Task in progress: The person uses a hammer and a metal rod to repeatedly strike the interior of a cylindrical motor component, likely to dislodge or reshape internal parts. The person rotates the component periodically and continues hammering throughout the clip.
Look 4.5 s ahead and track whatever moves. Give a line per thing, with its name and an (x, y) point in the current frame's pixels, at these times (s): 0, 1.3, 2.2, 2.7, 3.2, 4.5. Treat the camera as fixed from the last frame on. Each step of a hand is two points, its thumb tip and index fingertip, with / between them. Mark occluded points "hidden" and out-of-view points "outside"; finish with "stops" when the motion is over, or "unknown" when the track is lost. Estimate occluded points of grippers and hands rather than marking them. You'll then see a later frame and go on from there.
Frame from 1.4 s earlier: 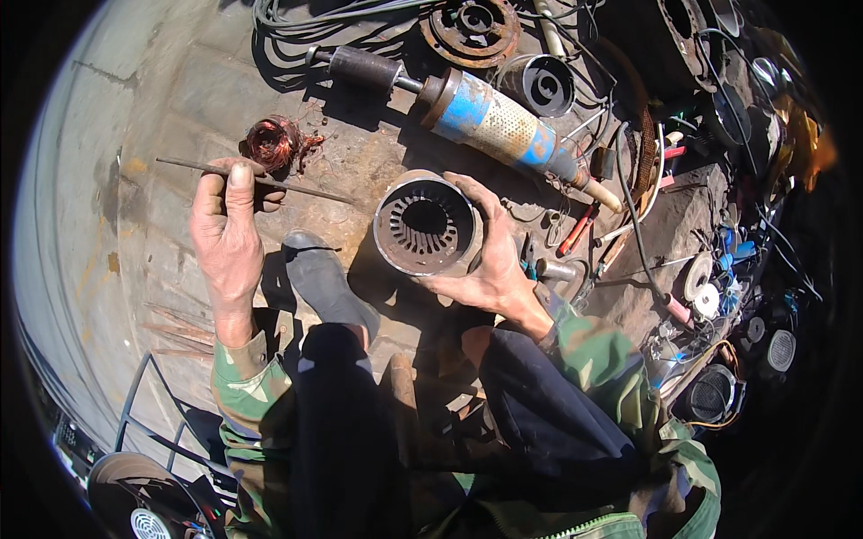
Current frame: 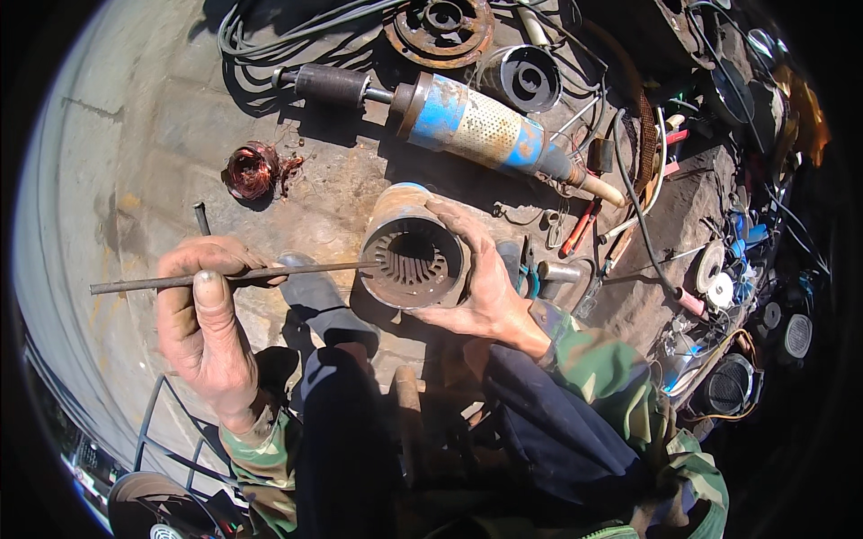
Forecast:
cylindrical motor stator housing: (411, 253) (407, 250) (397, 247) (409, 250) (405, 241) (459, 208)
thin metal rod: (236, 276) (253, 285) (301, 310) (300, 314) (330, 353) (480, 250)
left hand: (198, 276)/(223, 259) (240, 279)/(254, 269) (293, 305)/(299, 294) (326, 302)/(327, 292) (365, 332)/(352, 323) (478, 250)/(454, 244)
right hand: (412, 307)/(442, 214) (404, 297)/(438, 204) (393, 292)/(435, 198) (404, 295)/(444, 203) (401, 284)/(439, 197) (539, 298)/(550, 290)

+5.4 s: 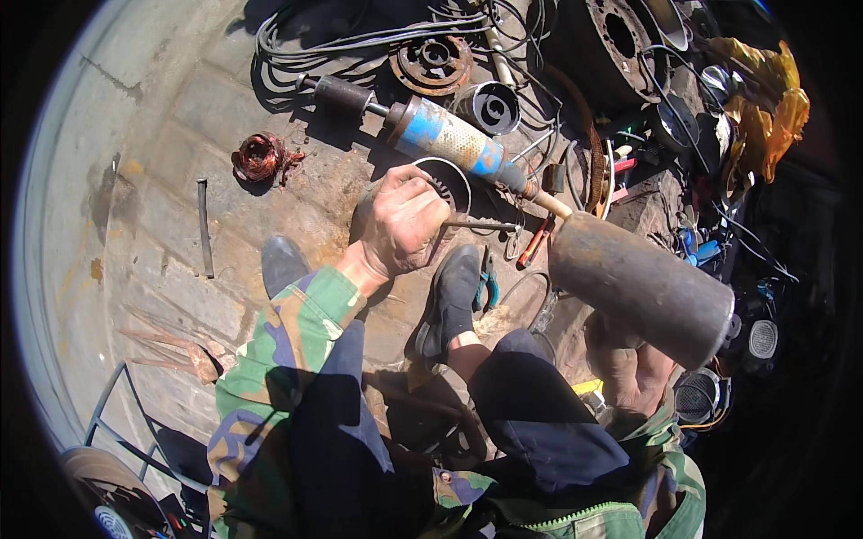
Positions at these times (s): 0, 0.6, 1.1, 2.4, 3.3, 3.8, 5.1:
cylindrical motor stator housing: (442, 186) (435, 185) (437, 186) (399, 197) (410, 187) (418, 181) (420, 183)
thin metal rod: (469, 222) (452, 221) (449, 218) (378, 199) (435, 248) (444, 230) (446, 232)
hammer with cylindrical steel head: (641, 290) (662, 212) (633, 253) (458, 132) (460, 134) (525, 140) (539, 162)
left hand: (446, 225)/(435, 220) (442, 220)/(426, 215) (443, 216)/(427, 215) (425, 191)/(409, 205) (443, 241)/(444, 231) (439, 231)/(429, 220) (437, 229)/(425, 222)
right hand: (587, 330)/(590, 284) (615, 301)/(600, 275) (579, 317)/(573, 284) (432, 191)/(438, 193) (435, 194)/(440, 196) (514, 214)/(508, 210) (520, 241)/(526, 224)

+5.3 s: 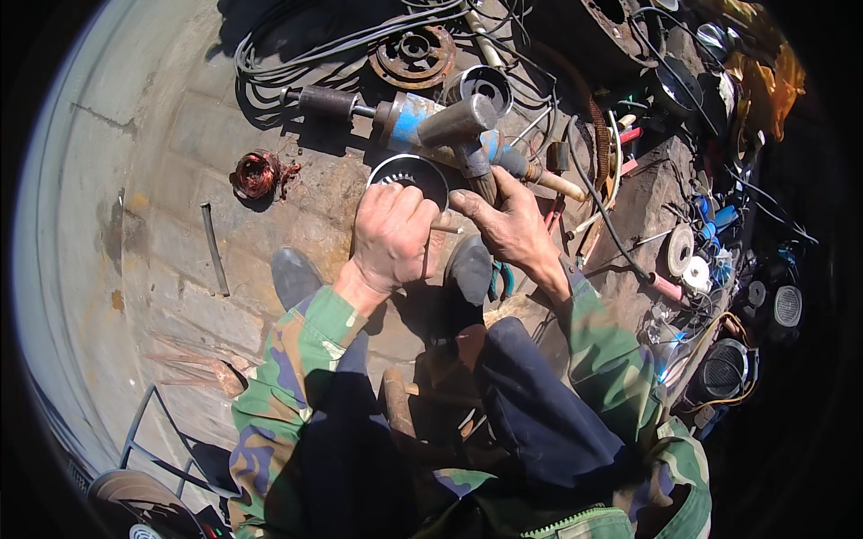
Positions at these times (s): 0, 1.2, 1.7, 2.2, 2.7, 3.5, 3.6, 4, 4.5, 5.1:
cylindrical motor stator housing: (410, 179) (397, 200) (406, 196) (425, 191) (423, 181) (424, 193) (421, 194) (402, 200) (399, 201) (406, 195)
thin metal rod: (442, 228) (337, 200) (400, 234) (424, 218) (420, 234) (422, 222) (417, 225) (353, 159) (344, 184) (409, 218)
hammer with cylindrical steel head: (457, 124) (432, 125) (432, 128) (634, 248) (484, 233) (457, 124) (440, 128) stops
left hand: (441, 218)/(425, 220) (387, 187)/(379, 197) (413, 213)/(407, 214) (414, 224)/(416, 215) (420, 217)/(424, 201) (415, 219)/(415, 216) (411, 222)/(412, 219) (395, 155)/(380, 174) (367, 159)/(360, 182) (408, 207)/(410, 209)
right hand: (458, 197)/(471, 184) (434, 198)/(439, 182) (435, 198)/(440, 181) (552, 284)/(545, 238) (529, 301)/(532, 267) (457, 202)/(474, 178) (440, 199)/(454, 178) (436, 195)/(442, 184) stops

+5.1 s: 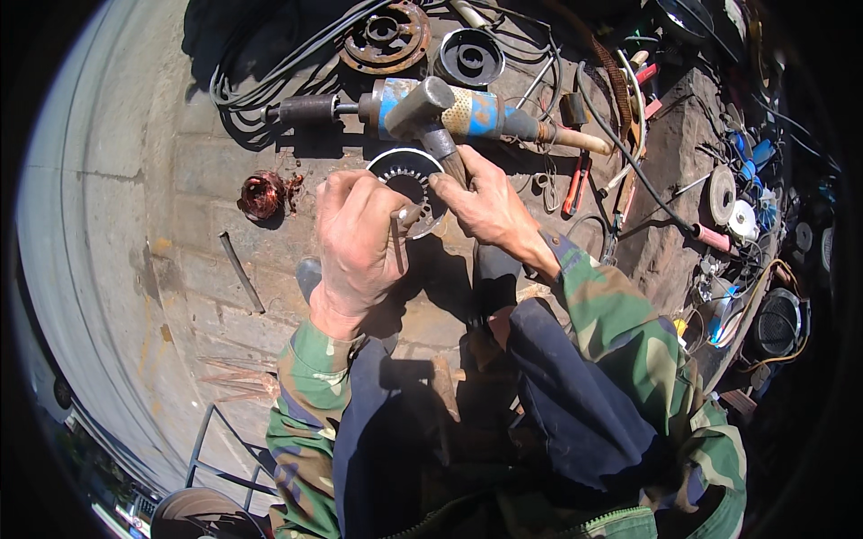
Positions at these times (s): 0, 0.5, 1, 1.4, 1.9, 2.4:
thin metal rod: (402, 216) (425, 198) (421, 196) (412, 209) (419, 204) (317, 212)
hammer with cylindrical steel head: (419, 108) (520, 74) (545, 157) (469, 191) (446, 104) (432, 104)
left hand: (400, 204)/(400, 207) (428, 204)/(415, 200) (426, 199)/(416, 191) (423, 200)/(417, 192) (425, 194)/(416, 196) (364, 184)/(360, 195)
right hand: (434, 180)/(443, 167) (541, 189)/(530, 168) (537, 265)/(530, 217) (522, 274)/(522, 237) (465, 195)/(478, 158) (444, 178)/(452, 169)

